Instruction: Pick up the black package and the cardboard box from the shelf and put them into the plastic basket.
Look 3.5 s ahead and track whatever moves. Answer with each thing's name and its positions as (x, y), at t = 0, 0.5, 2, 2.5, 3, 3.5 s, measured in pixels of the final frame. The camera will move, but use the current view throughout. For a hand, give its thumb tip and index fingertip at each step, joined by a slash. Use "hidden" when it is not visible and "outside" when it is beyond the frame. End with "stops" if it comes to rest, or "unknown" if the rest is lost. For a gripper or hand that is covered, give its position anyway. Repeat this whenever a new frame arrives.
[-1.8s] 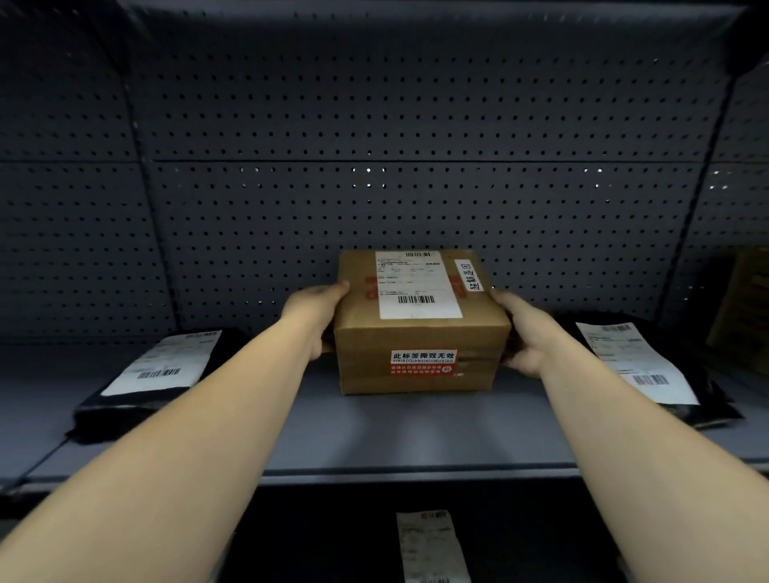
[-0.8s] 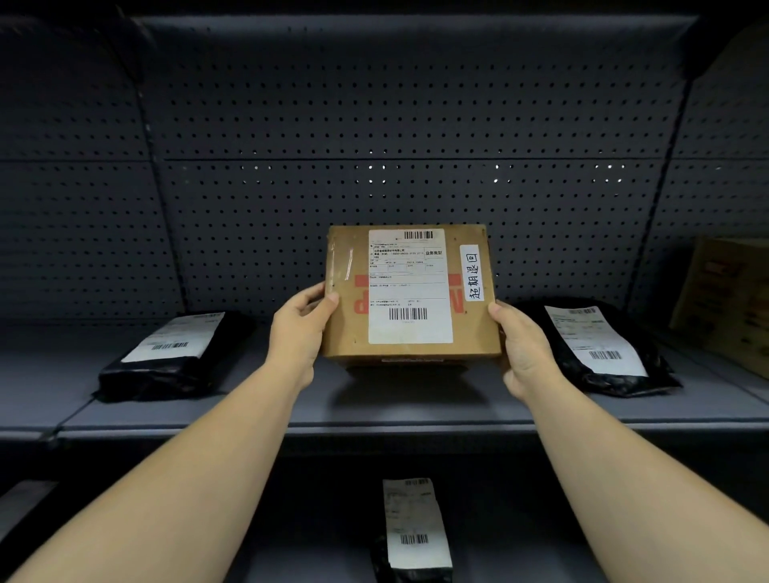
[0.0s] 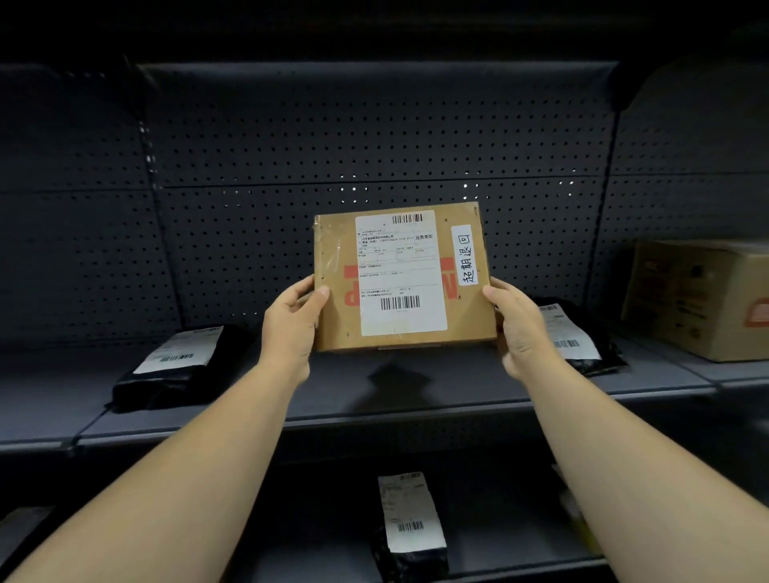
small cardboard box with red print and white labels: (402, 278) (448, 317) outside outside outside outside
left hand: (323, 286)/(321, 274) (360, 316)/(359, 300) outside outside outside outside
right hand: (482, 285)/(478, 279) (563, 336)/(553, 324) unknown

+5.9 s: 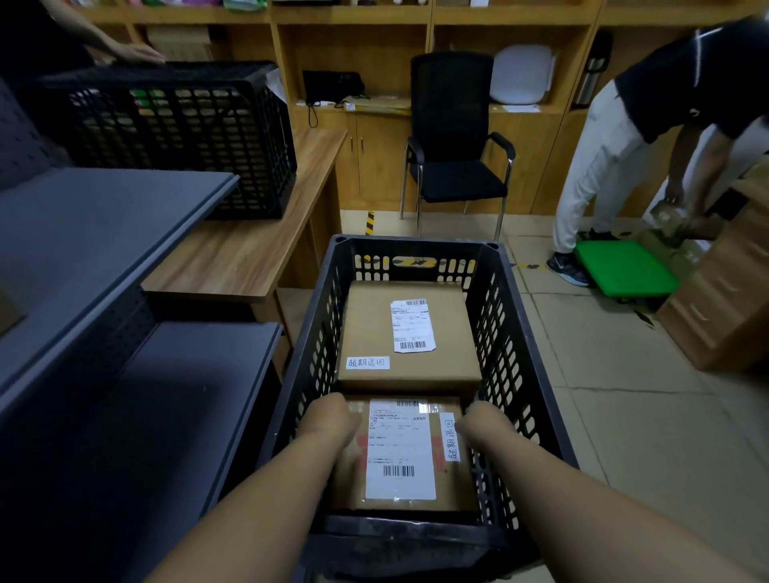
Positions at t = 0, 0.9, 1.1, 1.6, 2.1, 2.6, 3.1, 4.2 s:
left hand: (349, 412)/(346, 417) (333, 372)/(314, 365) (308, 400)/(281, 392) outside unknown
right hand: (466, 424)/(463, 434) (430, 369)/(427, 351) (420, 372)/(415, 360) outside unknown

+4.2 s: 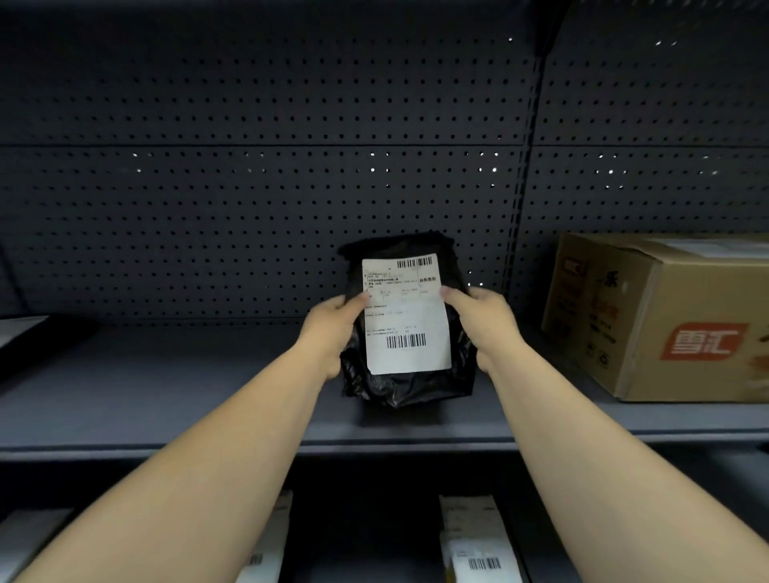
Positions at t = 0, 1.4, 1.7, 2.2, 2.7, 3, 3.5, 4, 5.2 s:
wide black package with white label: (406, 320) (390, 311) (401, 325) (408, 358) (405, 364) (404, 346) stops
large cardboard box with red logo and Chinese lettering: (670, 315) (670, 315) (670, 315) (670, 315) (670, 315) (670, 315) (670, 315) (670, 315) (698, 321)
left hand: (369, 291)/(372, 297) (349, 289)/(357, 280) (367, 296)/(363, 297) (380, 336)/(366, 337) (377, 335)/(361, 347) (376, 326)/(361, 339) (463, 348)/(431, 346) (624, 298)/(597, 317) (647, 230)/(601, 249)
right hand: (438, 287)/(435, 292) (444, 293)/(432, 292) (437, 298)/(434, 298) (430, 335)/(448, 333) (436, 334)/(444, 338) (449, 324)/(457, 314) (519, 355)/(525, 334) (733, 336)/(735, 319) outside

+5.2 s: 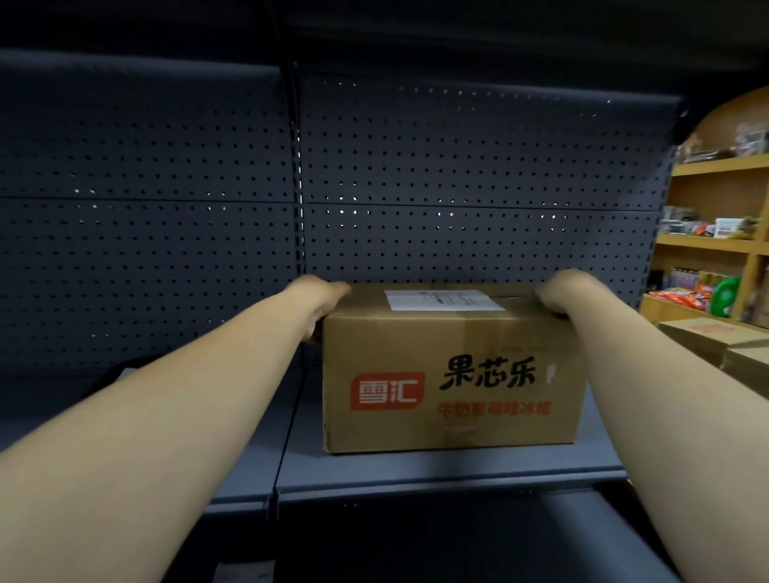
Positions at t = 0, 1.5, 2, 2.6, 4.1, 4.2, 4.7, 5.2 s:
large cardboard box with red logo and Chinese lettering: (451, 367) (437, 314) (447, 341) (444, 363) (434, 375) (434, 375) (434, 375) hidden
left hand: (354, 285)/(334, 302) (298, 307)/(293, 307) (320, 279)/(310, 294) (329, 279)/(309, 295) (155, 317)/(144, 325) (86, 334)/(76, 342) outside unknown
right hand: (543, 291)/(554, 304) (574, 301)/(585, 312) (555, 273)/(571, 297) (530, 297)/(561, 313) (331, 303)/(348, 296) (273, 315)/(292, 310) outside outside

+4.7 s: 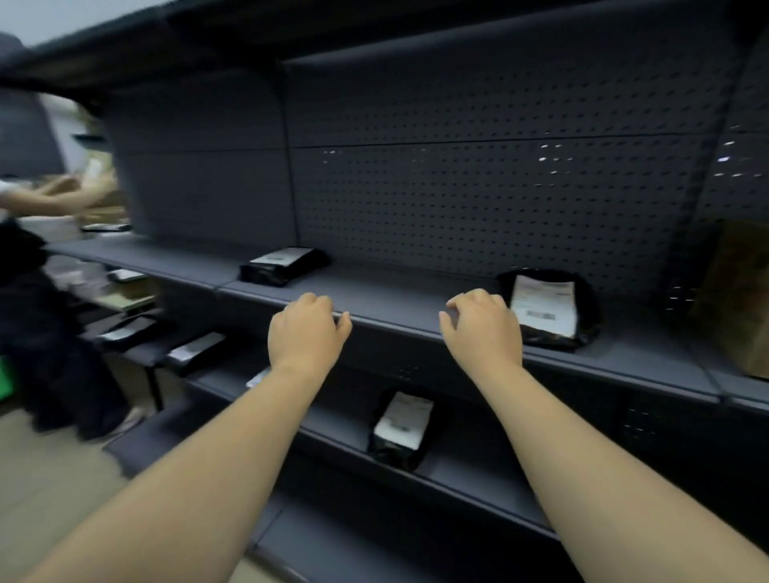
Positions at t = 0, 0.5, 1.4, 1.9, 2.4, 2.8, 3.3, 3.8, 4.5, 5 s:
left hand: (344, 306)/(327, 306) (127, 385)/(109, 396) (29, 339)/(16, 343) outside outside (13, 318)/(6, 320) (51, 304)/(51, 305) (80, 302)/(83, 302) (120, 321)/(123, 330) (123, 321)/(130, 328)
right hand: (443, 306)/(449, 301) (222, 374)/(235, 365) (102, 339)/(114, 333) (59, 332)/(73, 327) (30, 333)/(49, 329) (57, 327)/(74, 324) (87, 318)/(100, 317) (101, 317)/(115, 316) (135, 328)/(144, 336) (137, 327)/(141, 334)

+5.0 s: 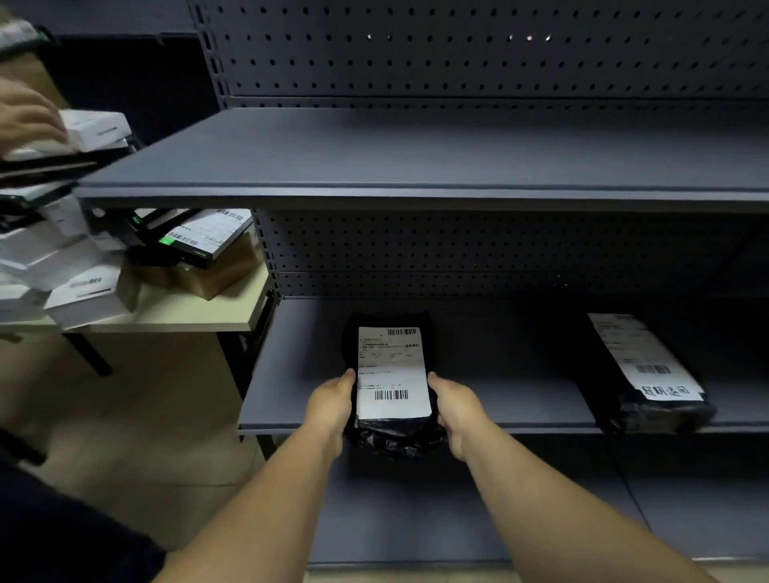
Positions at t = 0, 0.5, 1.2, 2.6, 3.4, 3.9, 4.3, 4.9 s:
narrow black package with white label: (392, 382) (396, 378) (407, 383) (395, 380) stops
left hand: (354, 367)/(359, 375) (351, 382)/(349, 380) (361, 388)/(357, 381) (357, 375)/(362, 379) (443, 384)/(429, 371) (602, 403)/(570, 391) (766, 434)/(720, 422) (766, 425)/(716, 409)
right hand: (426, 370)/(416, 380) (436, 386)/(439, 381) (447, 395)/(453, 386) (428, 372)/(430, 373) (506, 397)/(506, 388) (686, 421)/(675, 409) outside outside

